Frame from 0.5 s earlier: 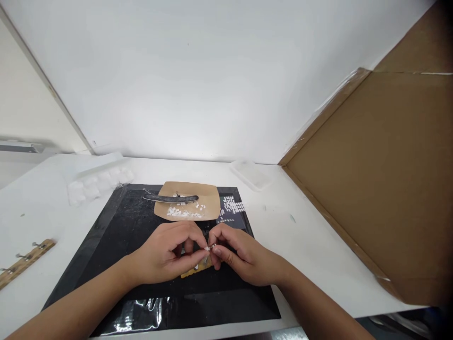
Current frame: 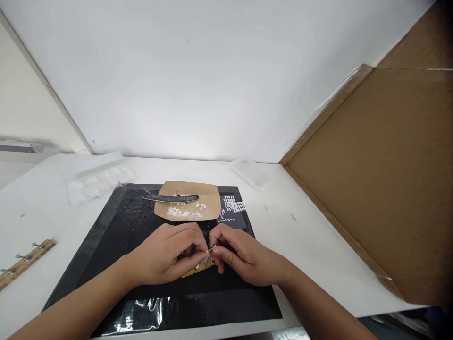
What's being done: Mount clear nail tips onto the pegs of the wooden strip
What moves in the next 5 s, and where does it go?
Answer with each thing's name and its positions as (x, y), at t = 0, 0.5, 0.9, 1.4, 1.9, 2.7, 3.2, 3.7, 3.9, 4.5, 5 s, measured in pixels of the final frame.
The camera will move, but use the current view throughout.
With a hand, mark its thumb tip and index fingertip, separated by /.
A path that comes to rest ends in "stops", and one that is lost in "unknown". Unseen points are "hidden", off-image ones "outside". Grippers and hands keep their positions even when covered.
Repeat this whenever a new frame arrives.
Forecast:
small white adhesive tab: (210, 250) (209, 253) (208, 246) (210, 239) (209, 238) (208, 241) (206, 241) (205, 241) (207, 240) (209, 242) (209, 244)
left hand: (203, 255)/(205, 254) (203, 256)/(204, 257) (202, 247)/(204, 247) (202, 243)/(212, 239) (204, 240)/(211, 238) (202, 242)/(207, 241) (199, 243)/(204, 243) (200, 239)/(202, 245) (200, 240)/(205, 245) (202, 244)/(207, 243) (202, 246)/(206, 247)
right hand: (215, 249)/(215, 252) (214, 252)/(214, 255) (213, 249)/(210, 254) (215, 241)/(212, 244) (214, 241)/(213, 243) (213, 244)/(211, 246) (211, 244)/(209, 247) (210, 245)/(209, 248) (209, 245)/(209, 248) (208, 240)/(211, 246) (209, 243)/(210, 250)

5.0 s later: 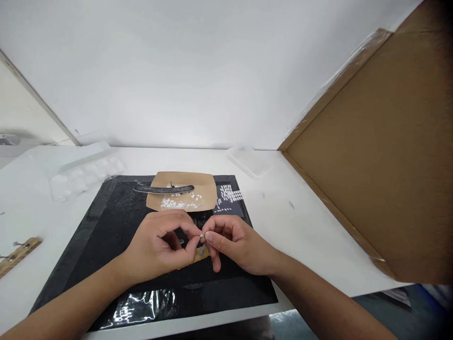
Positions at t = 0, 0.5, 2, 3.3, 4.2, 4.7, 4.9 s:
small white adhesive tab: (202, 237) (204, 239) (204, 233) (202, 229) (202, 227) (199, 230) (199, 231)
left hand: (195, 239)/(200, 241) (200, 242)/(201, 242) (195, 239)/(206, 232) (197, 237)/(203, 230) (197, 233)/(201, 233) (195, 234)/(198, 236) (195, 235)/(197, 238)
right hand: (202, 237)/(204, 243) (204, 240)/(206, 244) (210, 233)/(205, 234) (209, 231)/(208, 235) (206, 229)/(207, 236) (205, 231)/(207, 241) (203, 233)/(208, 242)

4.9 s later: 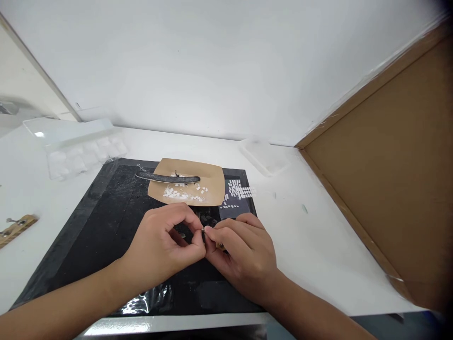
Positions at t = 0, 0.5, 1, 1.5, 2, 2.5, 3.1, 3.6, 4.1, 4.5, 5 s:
small white adhesive tab: (204, 229) (204, 232) (207, 233) (205, 235) (206, 237) (203, 239) (205, 239) (204, 238) (187, 256) (180, 260) (180, 257)
left hand: (199, 233)/(201, 237) (198, 239)/(198, 240) (207, 240)/(203, 235) (205, 241)/(203, 240) (209, 238)/(204, 241) (197, 237)/(197, 240) (183, 203)/(187, 204) (169, 182)/(177, 181) (175, 188)/(181, 172) (174, 189)/(178, 173) (175, 191)/(182, 181)
right hand: (208, 232)/(213, 243) (208, 235)/(213, 244) (212, 235)/(213, 237) (209, 235)/(205, 232) (211, 233)/(205, 232) (208, 237)/(203, 236) (210, 239)/(203, 238) (209, 237)/(205, 237) (182, 259)/(184, 255) (179, 261)/(183, 260) (180, 266)/(184, 257)

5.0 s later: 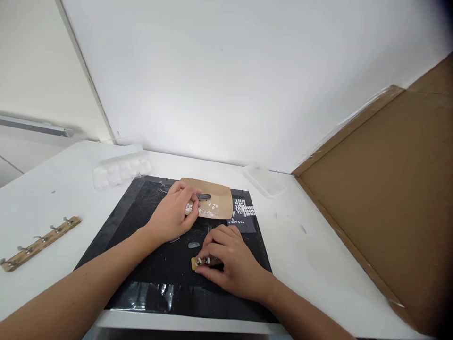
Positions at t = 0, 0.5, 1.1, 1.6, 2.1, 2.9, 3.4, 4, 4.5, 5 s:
small white adhesive tab: (208, 260) (208, 260) (208, 260) (208, 260) (208, 260) (210, 261) (224, 240) (223, 242) (220, 249) (223, 244)
left hand: (197, 203)/(203, 195) (195, 208)/(199, 209) (193, 208)/(198, 209) (194, 210)/(197, 213) (194, 206)/(200, 207) (198, 208)/(203, 200) (220, 235)/(227, 236) (218, 243)/(225, 243) (218, 250)/(220, 250) (217, 242)/(220, 245)
right hand: (197, 270)/(201, 261) (200, 267)/(202, 262) (198, 264)/(200, 262) (203, 267)/(209, 256) (205, 265)/(213, 261) (210, 261)/(213, 262) (220, 242)/(224, 242) (221, 244)/(222, 243) (219, 251)/(220, 250) (223, 248)/(222, 245)

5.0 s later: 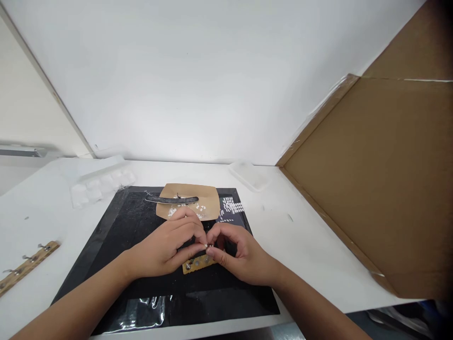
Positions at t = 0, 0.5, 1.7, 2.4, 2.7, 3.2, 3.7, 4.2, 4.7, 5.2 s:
left hand: (201, 246)/(204, 248) (201, 240)/(205, 238) (201, 239)/(207, 241) (199, 242)/(204, 246) (201, 247)/(204, 247) (200, 244)/(204, 250) (203, 246)/(203, 249) (204, 246)/(210, 246) (202, 245)/(208, 243) (199, 243)/(205, 247)
right hand: (208, 250)/(207, 248) (210, 241)/(210, 243) (209, 243)/(210, 246) (206, 249)/(206, 248) (205, 256)/(206, 252) (204, 256)/(204, 250) (208, 248)/(206, 246) (214, 244)/(209, 243) (214, 242)/(210, 242) (209, 248)/(207, 246)

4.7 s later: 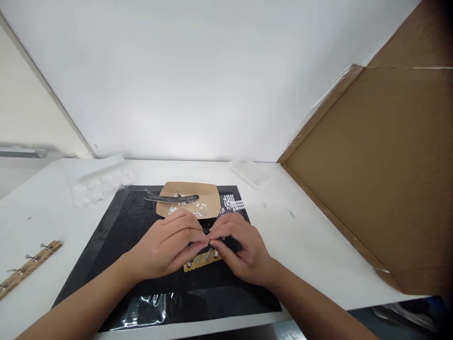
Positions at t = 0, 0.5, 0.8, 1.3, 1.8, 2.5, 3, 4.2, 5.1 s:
small white adhesive tab: (209, 241) (206, 244) (208, 240) (207, 236) (207, 233) (208, 230) (207, 230) (207, 235) (204, 242)
left hand: (201, 243)/(208, 242) (199, 241)/(205, 246) (199, 243)/(204, 247) (199, 238)/(205, 240) (200, 238)/(207, 234) (202, 234)/(206, 234) (202, 235)/(206, 235) (199, 240)/(202, 241) (197, 247)/(199, 249)

